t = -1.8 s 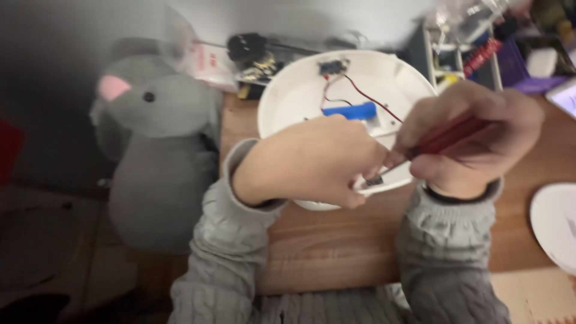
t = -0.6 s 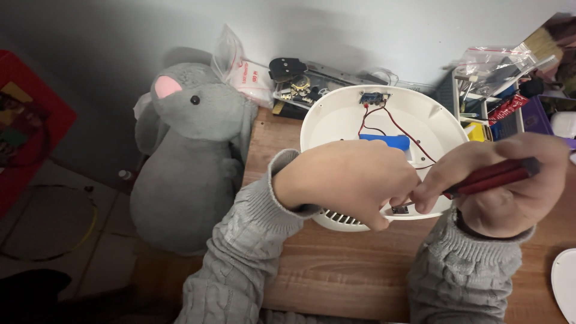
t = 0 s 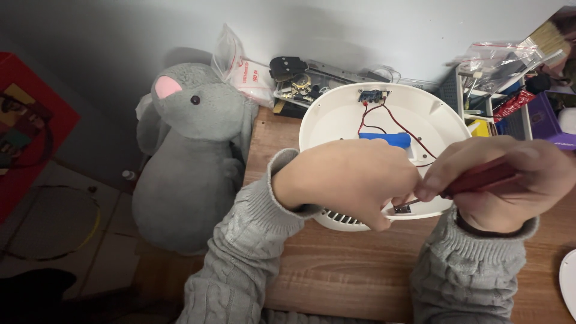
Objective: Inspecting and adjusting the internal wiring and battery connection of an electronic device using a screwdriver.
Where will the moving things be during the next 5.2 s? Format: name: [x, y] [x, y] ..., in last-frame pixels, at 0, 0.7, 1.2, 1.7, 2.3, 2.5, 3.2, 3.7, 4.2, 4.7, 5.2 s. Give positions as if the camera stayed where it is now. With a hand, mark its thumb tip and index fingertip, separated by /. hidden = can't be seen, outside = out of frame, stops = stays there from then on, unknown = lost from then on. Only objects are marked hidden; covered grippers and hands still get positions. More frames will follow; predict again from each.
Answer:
red-handled screwdriver: [464, 184] [468, 192] [471, 193] [468, 194] [467, 192] [467, 189] [467, 180] [468, 185] [464, 187] [464, 183] [459, 190]
right hand: [457, 194]/[519, 152] [468, 218]/[527, 170] [507, 212]/[528, 158] [455, 198]/[527, 174] [491, 216]/[520, 143] [513, 194]/[522, 161] [525, 177]/[517, 148] [551, 174]/[520, 166] [488, 192]/[527, 146] [506, 194]/[516, 150] [462, 213]/[543, 156]

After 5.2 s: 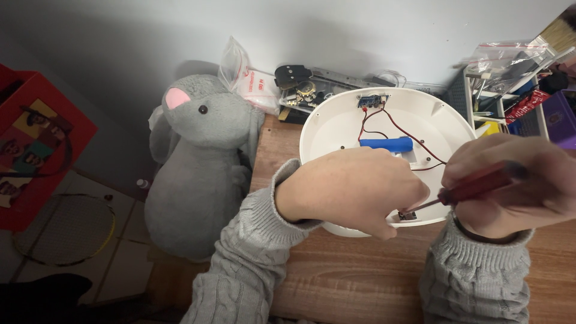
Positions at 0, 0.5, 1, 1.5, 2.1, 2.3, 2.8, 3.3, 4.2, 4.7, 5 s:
red-handled screwdriver: [461, 191] [471, 188] [476, 193] [474, 193] [476, 188] [473, 188] [476, 183] [481, 180] [444, 134] [438, 134] [438, 134]
left hand: [388, 226]/[390, 208] [390, 228]/[390, 209] [389, 226]/[390, 212] [390, 226]/[390, 208] [409, 237]/[390, 207] [404, 217]/[381, 207] [395, 209]/[384, 207] [395, 210]/[385, 205] [396, 205]/[378, 202] [403, 209]/[384, 201] [406, 209]/[384, 201]
right hand: [466, 215]/[544, 154] [509, 195]/[548, 151] [545, 216]/[529, 175] [503, 217]/[553, 151] [520, 199]/[540, 117] [520, 192]/[498, 178] [525, 184]/[476, 182] [539, 170]/[548, 126] [456, 103]/[454, 92] [450, 105]/[447, 93] [451, 105]/[447, 92]

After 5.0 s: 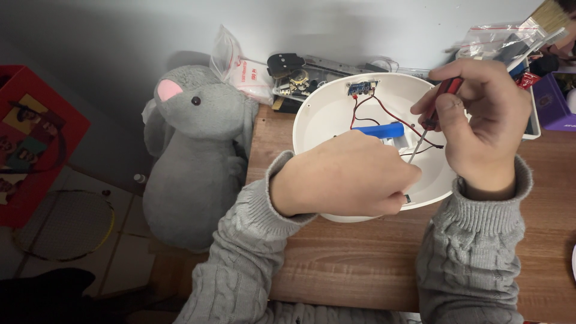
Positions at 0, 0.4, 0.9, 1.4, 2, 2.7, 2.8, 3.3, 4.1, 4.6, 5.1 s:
left hand: [401, 192]/[380, 185] [392, 188]/[374, 190] [390, 189]/[375, 187] [391, 195]/[377, 189] [390, 190]/[378, 189] [390, 195]/[382, 190] [392, 197]/[382, 193] [385, 191]/[377, 195] [390, 195]/[376, 192] [394, 196]/[377, 191] [383, 187]/[374, 191]
right hand: [445, 87]/[441, 75] [443, 88]/[439, 77] [437, 94]/[434, 78] [436, 93]/[433, 77] [437, 92]/[435, 76] [436, 91]/[431, 77] [434, 92]/[431, 76] [436, 91]/[430, 75] [433, 93]/[427, 75] [433, 92]/[427, 76] [435, 89]/[429, 74]

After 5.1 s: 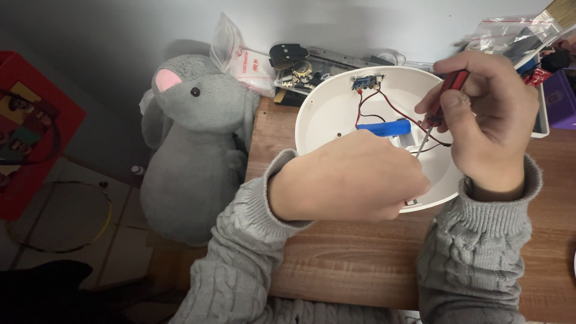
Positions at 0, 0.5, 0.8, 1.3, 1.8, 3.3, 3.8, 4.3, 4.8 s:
left hand: [389, 185]/[380, 189] [391, 187]/[376, 190] [396, 190]/[383, 191] [402, 195]/[382, 192] [392, 188]/[382, 193] [403, 205]/[394, 195] [411, 213]/[384, 200] [366, 147]/[373, 158] [371, 148]/[369, 166]

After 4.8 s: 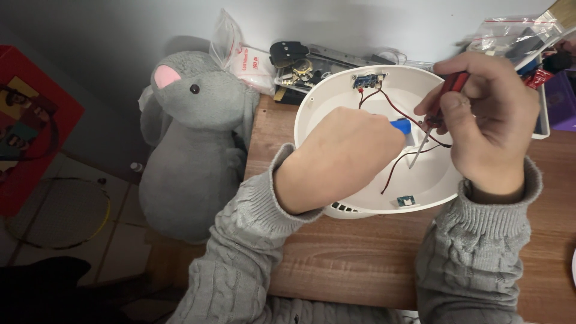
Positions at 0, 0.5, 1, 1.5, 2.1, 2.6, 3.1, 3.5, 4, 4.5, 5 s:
red-handled screwdriver: [436, 115] [435, 116] [454, 110] [516, 158] [420, 197] [426, 193] [428, 198] [430, 201] [435, 190] [433, 196] [433, 198]
left hand: [371, 147]/[369, 164] [361, 159]/[364, 178] [387, 161]/[389, 162] [366, 151]/[373, 168] [389, 161]/[377, 170] [384, 172]/[370, 185] [378, 171]/[371, 186] [379, 173]/[372, 188] [388, 179]/[376, 186] [391, 182]/[376, 187] [383, 177]/[373, 188]
right hand: [451, 85]/[443, 67] [449, 87]/[440, 68] [475, 76]/[472, 60] [482, 150]/[471, 133] [392, 221]/[387, 199] [397, 221]/[404, 204] [402, 217]/[409, 207] [407, 217]/[418, 205] [402, 219]/[426, 198] [405, 218]/[422, 201] [403, 219]/[418, 198]

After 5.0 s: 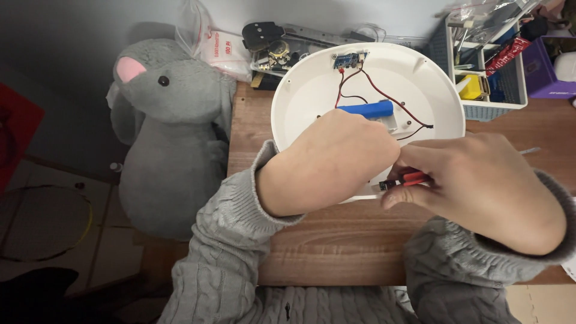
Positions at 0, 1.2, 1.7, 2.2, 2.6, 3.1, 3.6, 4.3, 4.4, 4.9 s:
red-handled screwdriver: [415, 178] [467, 98] [443, 91] [449, 92] [452, 94] [457, 91] [459, 91] [455, 103] [455, 103] [451, 107]
small green circuit board: [387, 184] [413, 90] [397, 79] [402, 79] [403, 79] [408, 75] [410, 77] [411, 84] stops
left hand: [365, 161]/[355, 173] [383, 104]/[378, 111] [382, 73]/[370, 85] [389, 72]/[379, 84] [388, 76]/[380, 85] [392, 70]/[384, 84] [395, 67]/[390, 82] [397, 79]/[393, 83] [397, 79]/[392, 85] [395, 77]/[391, 89]
right hand: [387, 202]/[400, 179] [415, 90]/[417, 72] [390, 78]/[396, 64] [392, 79]/[402, 63] [395, 77]/[401, 62] [399, 77]/[416, 48] [399, 79]/[419, 46] [446, 97]/[418, 57] stops

